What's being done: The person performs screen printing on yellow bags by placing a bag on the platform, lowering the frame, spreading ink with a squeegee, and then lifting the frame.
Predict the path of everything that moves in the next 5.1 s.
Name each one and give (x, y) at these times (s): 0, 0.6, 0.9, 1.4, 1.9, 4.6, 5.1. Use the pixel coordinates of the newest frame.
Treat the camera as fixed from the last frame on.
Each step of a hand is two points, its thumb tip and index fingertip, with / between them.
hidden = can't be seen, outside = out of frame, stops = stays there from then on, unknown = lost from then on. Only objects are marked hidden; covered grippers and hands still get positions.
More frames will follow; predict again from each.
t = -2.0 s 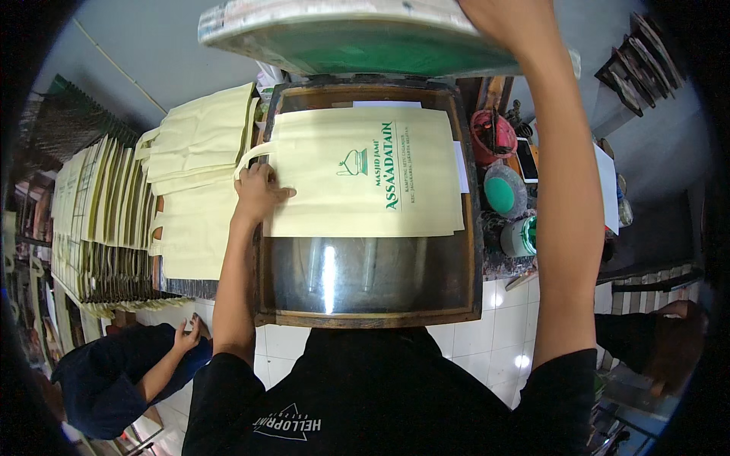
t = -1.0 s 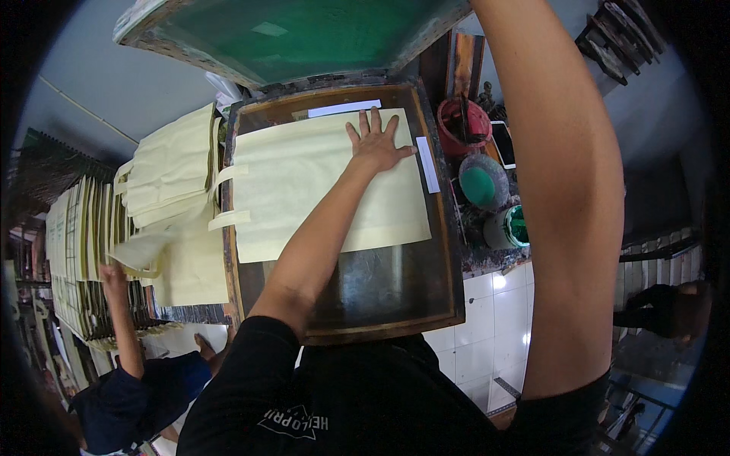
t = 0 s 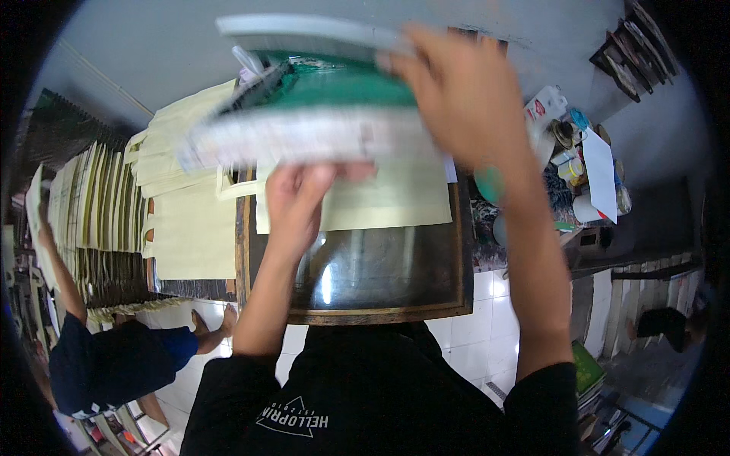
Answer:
screen printing frame with green ink: (336, 103) (359, 155) (360, 153) (361, 158) (361, 158) hidden hidden
metal squeegee: (314, 36) (347, 215) (345, 217) (348, 72) (350, 85) hidden hidden
stack of yellow tote bags: (192, 234) (192, 234) (192, 234) (192, 234) (192, 234) (215, 234) (195, 246)
left hand: (329, 160)/(345, 143) (349, 260)/(354, 270) (350, 263)/(355, 278) (342, 264)/(359, 268) (324, 90)/(321, 78) (229, 180)/(218, 168) (193, 221)/(195, 208)
right hand: (390, 66)/(404, 50) (385, 220)/(394, 211) (370, 221)/(382, 214) (366, 77)/(370, 67) (359, 98)/(386, 85) unknown

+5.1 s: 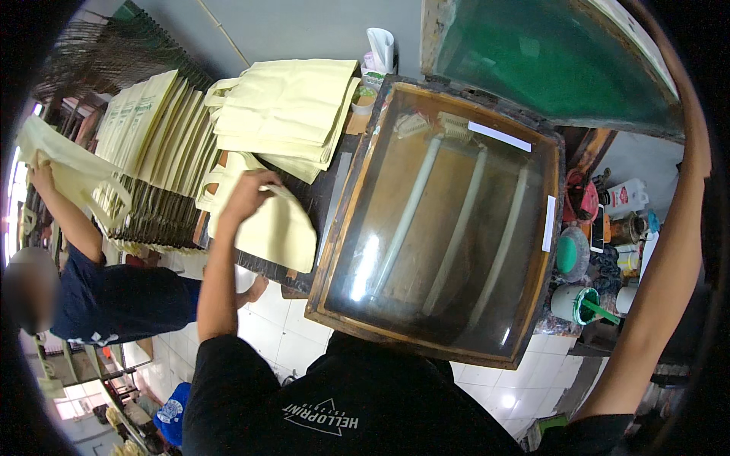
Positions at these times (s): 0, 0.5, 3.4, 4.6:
screen printing frame with green ink: hidden (556, 68) (547, 79) (480, 196)
stack of yellow tote bags: (268, 222) (347, 220) (455, 202) (393, 190)
left hand: (272, 195)/(279, 182) (410, 154)/(422, 131) (551, 190)/(540, 145) (427, 296)/(429, 305)

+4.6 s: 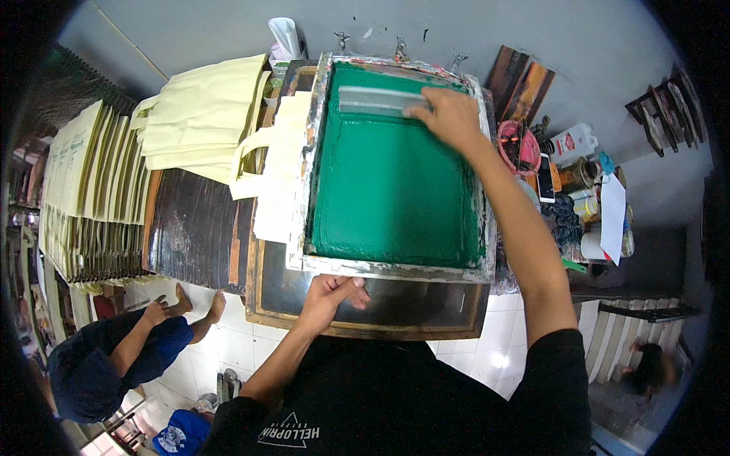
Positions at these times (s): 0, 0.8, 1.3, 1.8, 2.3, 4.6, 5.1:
screen printing frame with green ink: (396, 165) (393, 168) (393, 168) (393, 168) (388, 140) (413, 19) (397, 163)
metal squeegee: (390, 103) (386, 101) (381, 153) (377, 245) (408, 121) hidden (391, 213)
yellow tote bag: hidden hidden hidden hidden hidden (363, 174) (282, 174)
left hand: (359, 279)/(365, 288) (363, 96)/(357, 87) (353, 151)/(349, 141) (341, 263)/(340, 229) (311, 213)/(171, 155) (475, 153)/(452, 107) (370, 272)/(376, 279)
right hand: (404, 111)/(426, 100) (397, 112)/(427, 101) (393, 166)/(427, 152) (402, 253)/(421, 246) (499, 167)/(503, 147) outside (427, 232)/(436, 224)

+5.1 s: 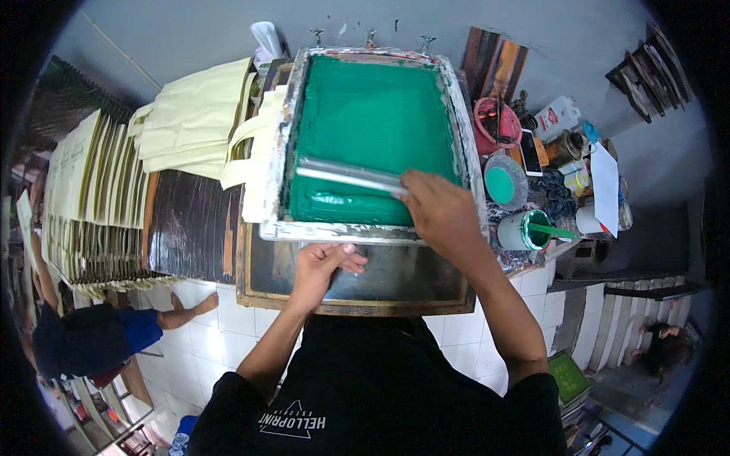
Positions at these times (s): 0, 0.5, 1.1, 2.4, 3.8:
screen printing frame with green ink: (372, 139) (375, 138) (371, 148) (370, 146) (387, 5)
metal squeegee: (363, 178) (355, 221) (361, 70) (359, 167) hidden
yellow tote bag: (262, 160) (262, 160) (262, 160) (262, 160) (278, 158)
left hand: (351, 243)/(358, 252) (354, 251)/(358, 261) (344, 254)/(359, 260) (326, 171)/(322, 162) (183, 166)/(161, 164)
right hand: (400, 193)/(408, 186) (391, 225)/(403, 220) (383, 76)/(389, 67) (374, 180)/(403, 167) outside

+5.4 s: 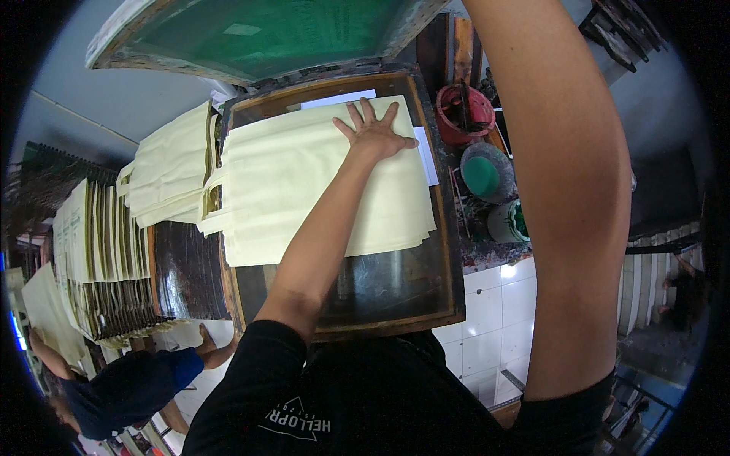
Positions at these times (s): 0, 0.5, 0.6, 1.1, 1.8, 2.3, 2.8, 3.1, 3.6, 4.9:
screen printing frame with green ink: hidden (269, 39) (269, 43) (329, 169) (332, 171) (319, 173) (319, 173) (319, 173) (319, 173) (311, 22)
metal squeegee: hidden hidden hidden (322, 230) (312, 143) (307, 85) (308, 123) (311, 164) (322, 249) hidden
yellow tote bag: (322, 185) (321, 182) (236, 204) (236, 204) (236, 204) (236, 204) (236, 204) (236, 204) (236, 204) (309, 190)
left hand: (418, 146)/(392, 105) (416, 141)/(388, 98) (416, 123)/(382, 77) (333, 278)/(343, 282) (336, 287)/(343, 291) (299, 228)/(310, 223) (282, 128)/(278, 119) (283, 171)/(281, 164) (299, 275)/(282, 239) (218, 207)/(210, 197)

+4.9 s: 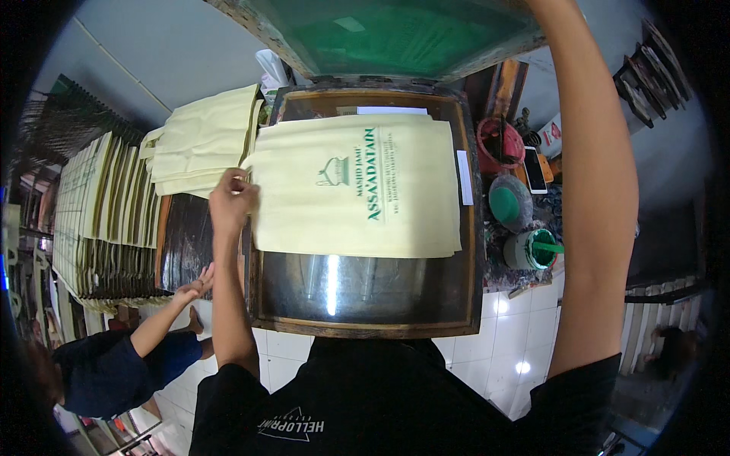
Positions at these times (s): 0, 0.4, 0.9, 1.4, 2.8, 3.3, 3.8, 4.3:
screen printing frame with green ink: (388, 32) (368, 31) (356, 33) hidden (376, 169) (378, 177) stops
metal squeegee: hidden hidden hidden hidden (359, 223) (363, 96) (364, 113) (361, 179)
yellow tote bag: (351, 188) (224, 215) (224, 215) (224, 215) hidden hidden hidden hidden
yellow tote bag: hidden (366, 187) (365, 184) (364, 182) (258, 186) stops
left hand: (253, 188)/(246, 177) (367, 171)/(354, 139) unknown

